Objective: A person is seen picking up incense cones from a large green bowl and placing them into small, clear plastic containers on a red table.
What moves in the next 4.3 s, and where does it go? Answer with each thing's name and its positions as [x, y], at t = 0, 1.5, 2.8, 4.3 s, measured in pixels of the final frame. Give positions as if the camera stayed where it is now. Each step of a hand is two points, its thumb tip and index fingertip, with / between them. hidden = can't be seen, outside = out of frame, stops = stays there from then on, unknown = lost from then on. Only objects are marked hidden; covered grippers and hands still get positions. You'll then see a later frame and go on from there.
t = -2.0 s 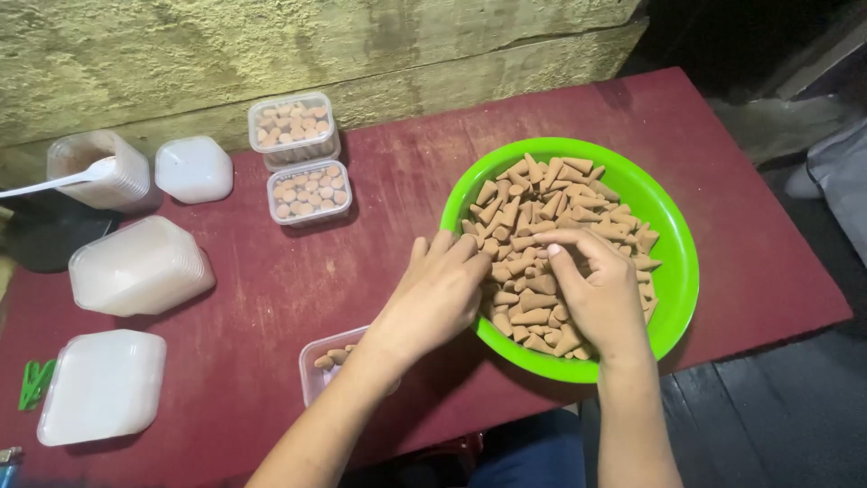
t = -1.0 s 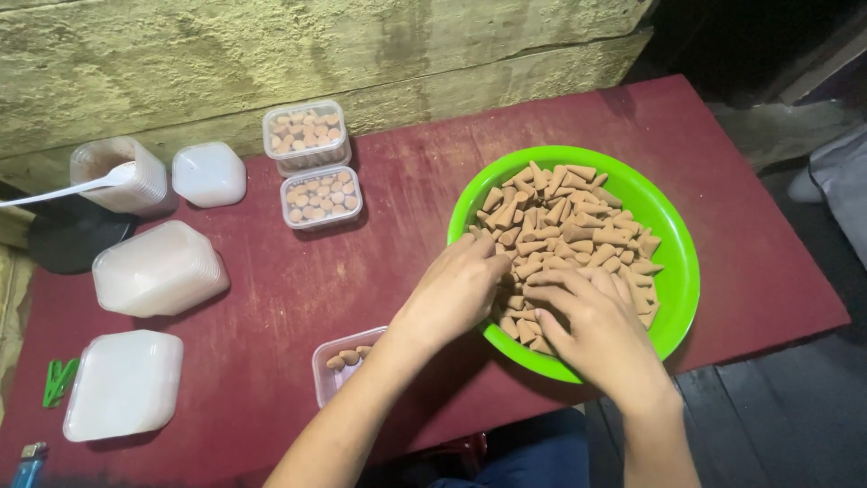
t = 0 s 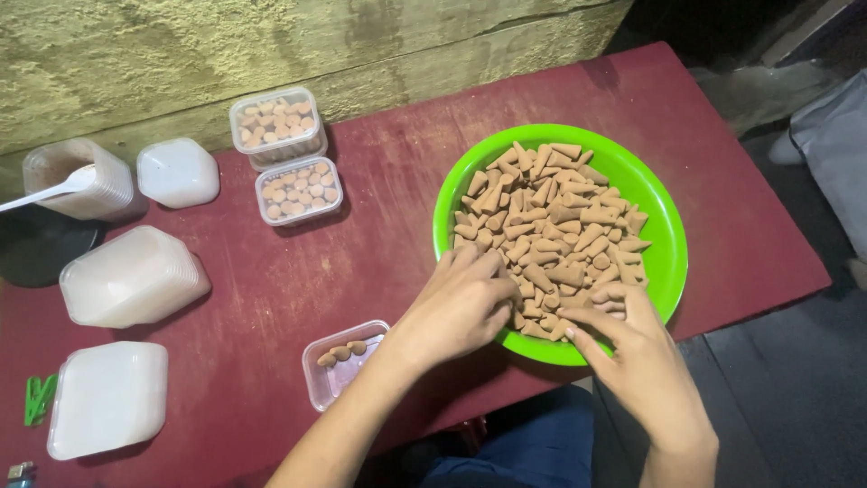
brown incense cone: hidden [407, 358] hidden [358, 347]
left hand: [508, 308]/[510, 306] [356, 355]/[365, 347] [332, 378]/[322, 346] [332, 376]/[322, 347]
right hand: [569, 335]/[562, 312] [436, 355]/[432, 326] [394, 350]/[383, 347] [395, 337]/[389, 324]

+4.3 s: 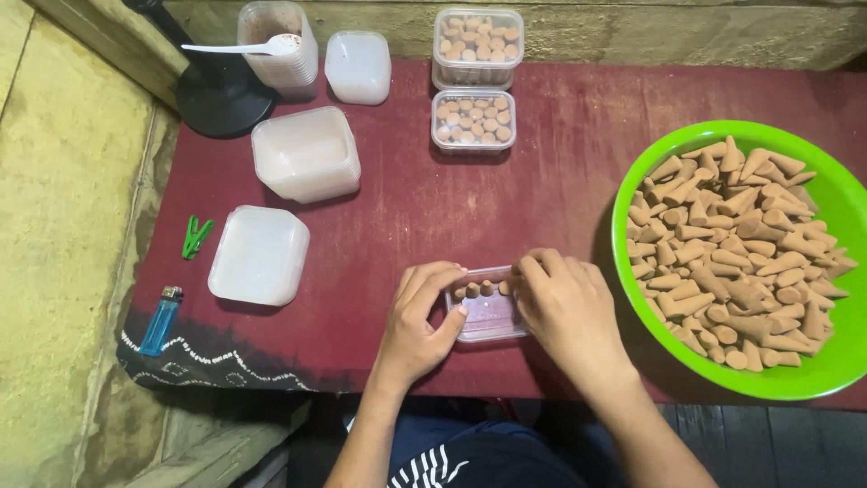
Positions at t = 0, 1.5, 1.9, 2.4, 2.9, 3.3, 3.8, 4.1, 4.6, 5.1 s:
left hand: [463, 306]/[465, 275] [466, 309]/[468, 278] [465, 308]/[468, 278] [467, 309]/[469, 279] [461, 307]/[456, 273] [453, 321]/[453, 297] [452, 298]/[448, 291] [447, 300]/[448, 288] [631, 355]/[619, 329] [709, 345]/[703, 332]
right hand: [522, 292]/[524, 277] [509, 294]/[511, 282] [513, 288]/[515, 282] [512, 292]/[513, 285] [523, 333]/[536, 260] [497, 351]/[530, 271] [500, 344]/[530, 275] [505, 346]/[534, 278] [699, 425]/[666, 406] [774, 375]/[756, 346]

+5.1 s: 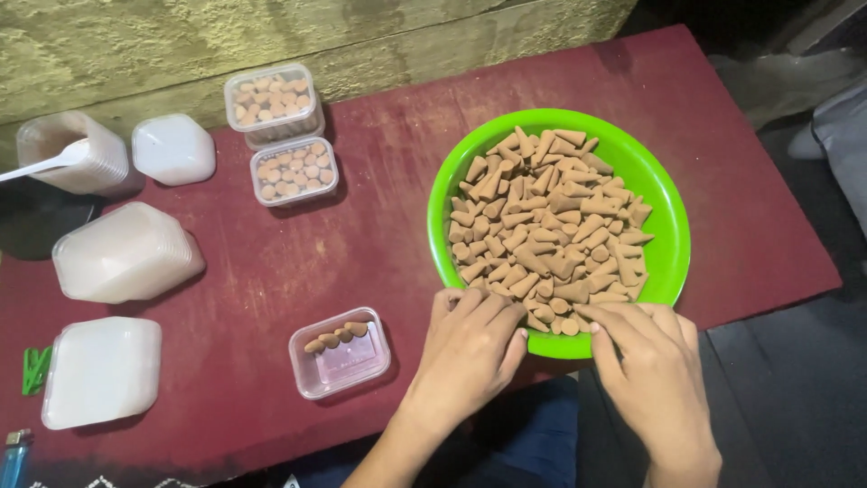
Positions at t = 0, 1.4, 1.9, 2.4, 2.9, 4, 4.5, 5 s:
brown incense cone: hidden [519, 313] [460, 390] [402, 392] [344, 358] [321, 361] stops
left hand: [524, 327]/[521, 314] [523, 322]/[516, 315] [442, 400]/[455, 390] [353, 421]/[361, 413] [348, 392]/[290, 333] [350, 393]/[295, 334] [291, 411]/[269, 333] [246, 355]/[258, 370]
right hand: [598, 333]/[581, 309] [569, 316]/[564, 287] [451, 406]/[448, 388] [393, 394]/[381, 371] [339, 372]/[323, 365] [311, 373]/[306, 364] [378, 381]/[391, 294] [448, 388]/[426, 371]

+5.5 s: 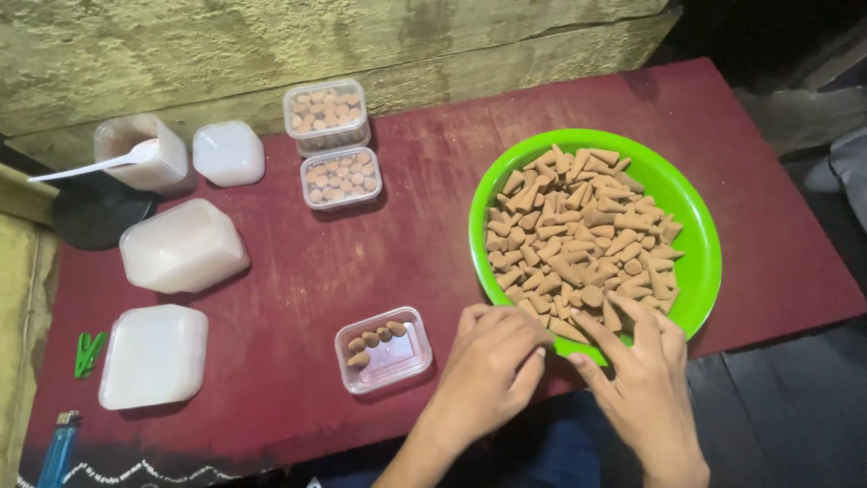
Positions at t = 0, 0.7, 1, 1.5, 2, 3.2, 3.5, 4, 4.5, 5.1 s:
brown incense cone: hidden hidden hidden [579, 334] [515, 387] [421, 371] [406, 365] hidden hidden [378, 358]
left hand: [538, 350]/[548, 346] [578, 317]/[563, 298] [581, 294]/[568, 296] [557, 330]/[569, 331] [493, 372]/[511, 378] [346, 381]/[347, 385] [320, 370]/[329, 374] [328, 395]/[330, 335] [318, 383]/[325, 333] [318, 373]/[322, 346]
right hand: [572, 358]/[578, 315] [631, 329]/[604, 294] [628, 321]/[613, 287] [612, 340]/[588, 315] [507, 400]/[509, 378] [398, 387]/[399, 367] [387, 380]/[387, 369] [378, 371]/[371, 361] [362, 359]/[371, 353] [396, 362]/[390, 353]

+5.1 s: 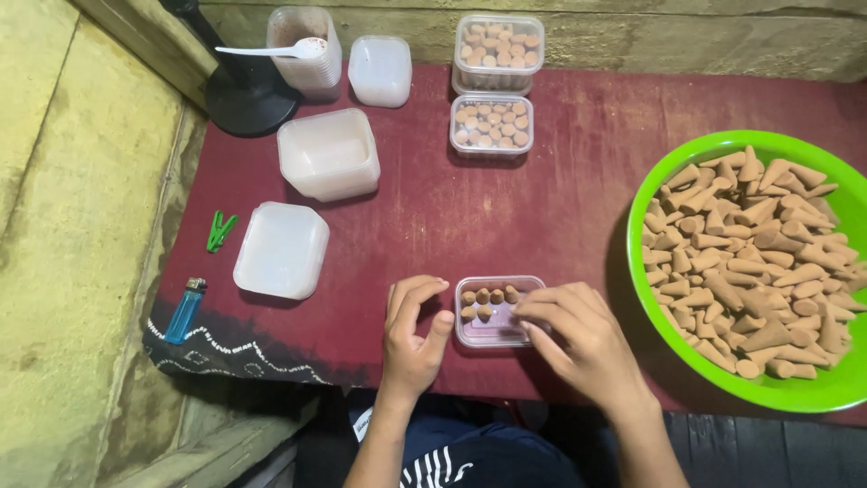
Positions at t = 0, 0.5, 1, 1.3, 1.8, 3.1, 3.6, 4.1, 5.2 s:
left hand: [447, 313]/[446, 287] [456, 315]/[459, 311] [473, 318]/[470, 307] [474, 316]/[461, 308] [464, 304]/[460, 307] [495, 315]/[492, 309] [516, 315]/[506, 311] [512, 309]/[510, 305] [491, 312]/[480, 311]
right hand: [521, 325]/[518, 315] [541, 333]/[547, 281] [521, 345]/[532, 286] [523, 348]/[531, 290] [522, 348]/[530, 291] [522, 347]/[530, 292] [521, 347]/[530, 292] [521, 346]/[530, 292] [529, 344]/[522, 301]

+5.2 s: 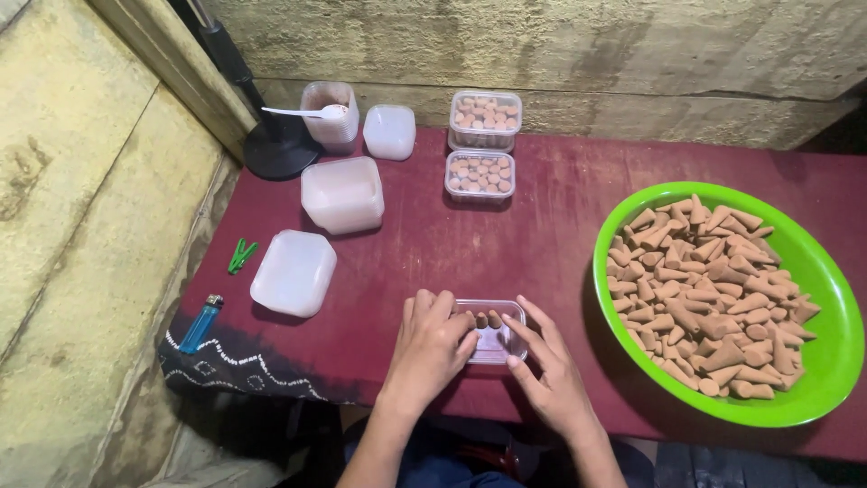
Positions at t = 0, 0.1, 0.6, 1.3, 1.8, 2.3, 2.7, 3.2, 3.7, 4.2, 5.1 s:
brown incense cone: hidden hidden hidden hidden hidden hidden hidden hidden [676, 306] [680, 368] hidden
left hand: [475, 327]/[466, 326] [474, 323]/[468, 320] [496, 311]/[483, 316] [447, 328]/[434, 295] [415, 333]/[419, 313] [404, 328]/[406, 342] [563, 307]/[562, 306] [644, 302]/[645, 306] [670, 308]/[677, 301] [671, 371]/[669, 351] [654, 331]/[661, 326]
right hand: [510, 357]/[503, 318] [509, 356]/[504, 316] [509, 358]/[509, 312] [498, 364]/[506, 312] [502, 362]/[511, 310] [628, 398]/[606, 405] [740, 334]/[721, 314] [686, 338]/[692, 305] [692, 337]/[698, 305] [691, 381]/[688, 366] [714, 370]/[720, 351]

